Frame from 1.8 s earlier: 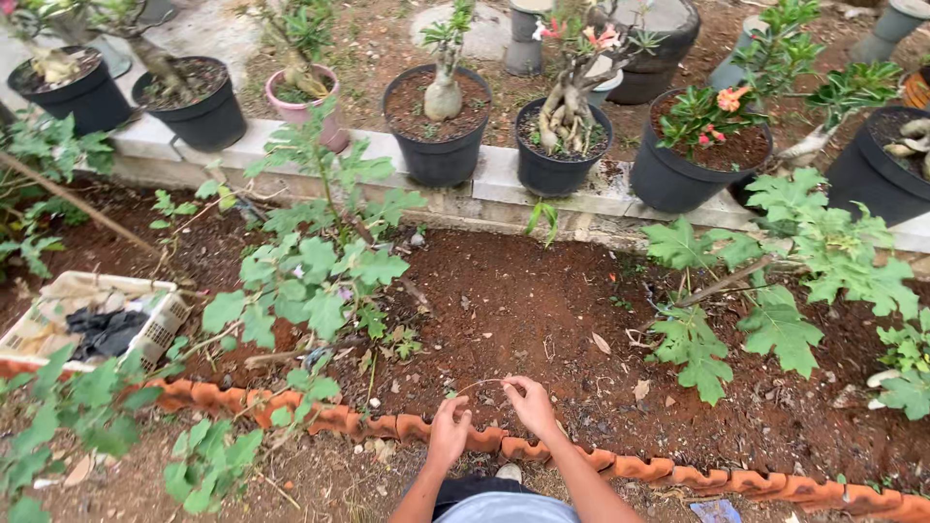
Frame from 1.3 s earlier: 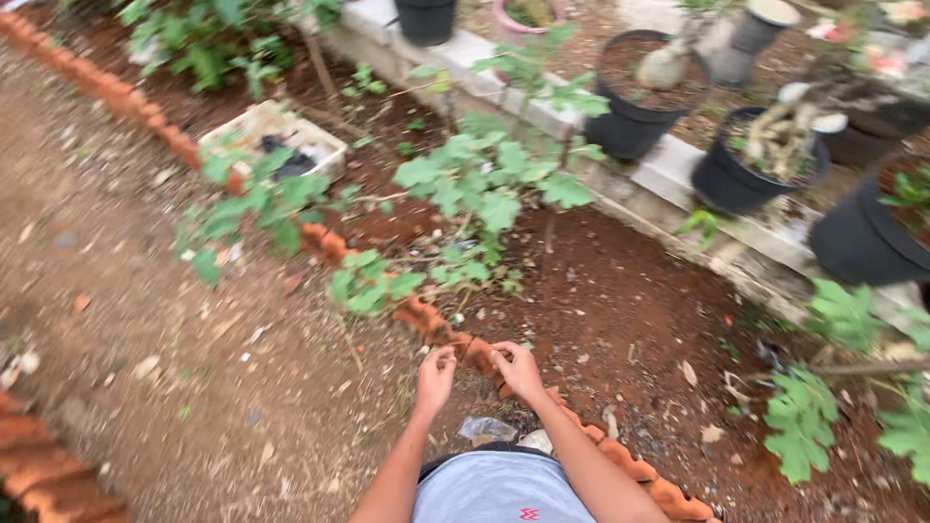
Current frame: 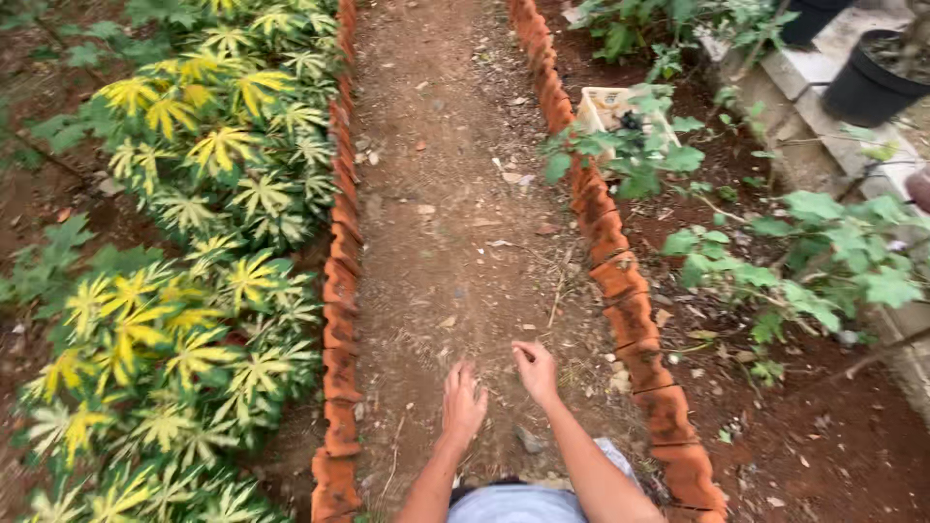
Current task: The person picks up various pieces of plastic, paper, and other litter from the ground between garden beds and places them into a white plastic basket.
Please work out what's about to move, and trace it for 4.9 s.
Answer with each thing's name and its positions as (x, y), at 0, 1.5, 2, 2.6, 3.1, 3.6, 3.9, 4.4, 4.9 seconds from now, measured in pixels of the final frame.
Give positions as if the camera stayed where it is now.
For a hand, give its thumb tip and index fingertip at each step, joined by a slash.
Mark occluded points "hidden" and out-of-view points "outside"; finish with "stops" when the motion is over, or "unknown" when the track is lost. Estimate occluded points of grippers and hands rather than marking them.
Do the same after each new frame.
thin curved wire: hidden (442, 181) (431, 122) (434, 75) (457, 34) (493, 16) (516, 2) (552, 14) (583, 9)
left hand: (482, 381)/(471, 356) (434, 190)/(420, 172) (420, 133)/(416, 124) (428, 84)/(423, 76) (453, 40)/(446, 31) (483, 21)/(483, 14) (502, 3)/outside (531, 8)/(542, 5) (562, 2)/outside
right hand: (515, 346)/(513, 340) (453, 185)/(455, 183) (447, 131)/(449, 131) (447, 82)/(448, 83) (468, 45)/(471, 47) (496, 27)/(500, 29) (514, 15)/(518, 16) (543, 26)/(548, 28) (579, 21)/(581, 24)

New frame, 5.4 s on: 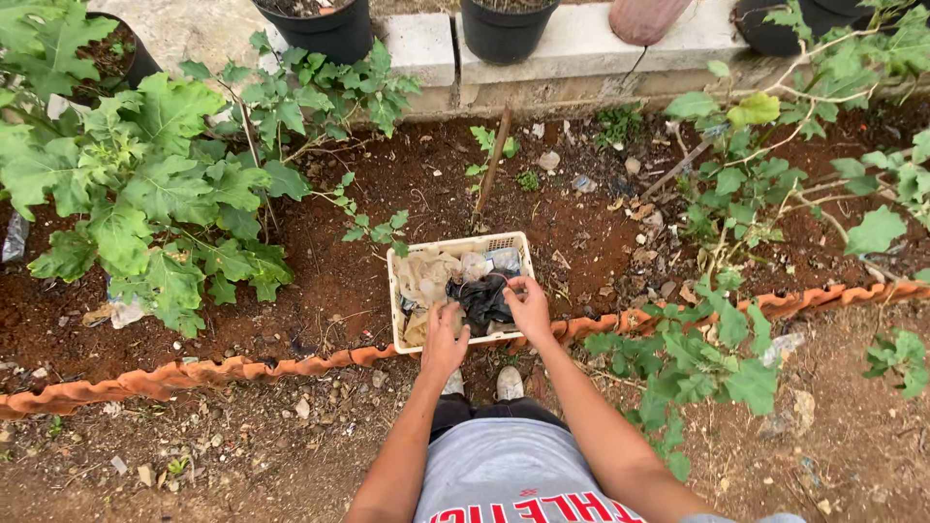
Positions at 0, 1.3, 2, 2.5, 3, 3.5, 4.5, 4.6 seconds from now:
thin curved wire: (484, 292) (513, 290) hidden hidden hidden hidden hidden hidden
left hand: (466, 327)/(456, 302) (504, 314)/(504, 293) (567, 313)/(568, 292) (587, 324)/(587, 300) (574, 307)/(575, 284) (549, 274)/(551, 253) (535, 250)/(533, 236) (526, 257)/(524, 246)
right hand: (505, 291)/(511, 283) (514, 310)/(521, 298) (582, 307)/(587, 297) (601, 317)/(606, 307) (586, 302)/(591, 291) (561, 274)/(567, 264) (549, 239)/(555, 233) (550, 239)/(556, 233)

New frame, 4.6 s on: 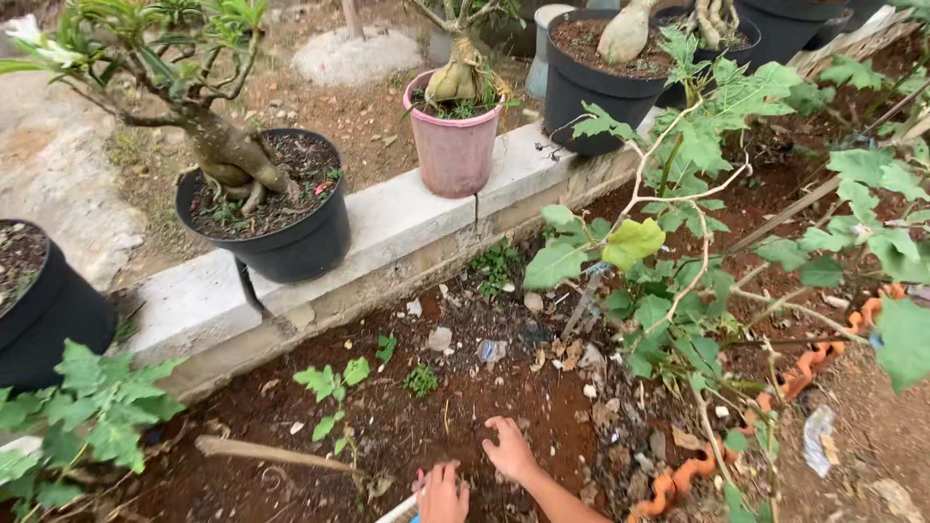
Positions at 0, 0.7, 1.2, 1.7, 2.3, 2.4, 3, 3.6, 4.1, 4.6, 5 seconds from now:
small clear crumpled plastic piece: (493, 350) (493, 350) (493, 350) (493, 350) (480, 359) (479, 363) (463, 399) (385, 505) outside outside outside
left hand: (463, 484)/(454, 463) (454, 463)/(446, 453) (453, 443)/(442, 425) (457, 403)/(445, 382) (478, 390)/(468, 369) (480, 396)/(469, 376) (457, 433)/(446, 411) outside/(366, 505) outside outside outside
right hand: (483, 440)/(488, 423) (475, 443)/(480, 426) (451, 434)/(456, 412) (479, 382)/(480, 353) (494, 383)/(489, 364) (489, 385)/(487, 363) (475, 420)/(483, 412) (409, 508)/(416, 485) outside outside outside

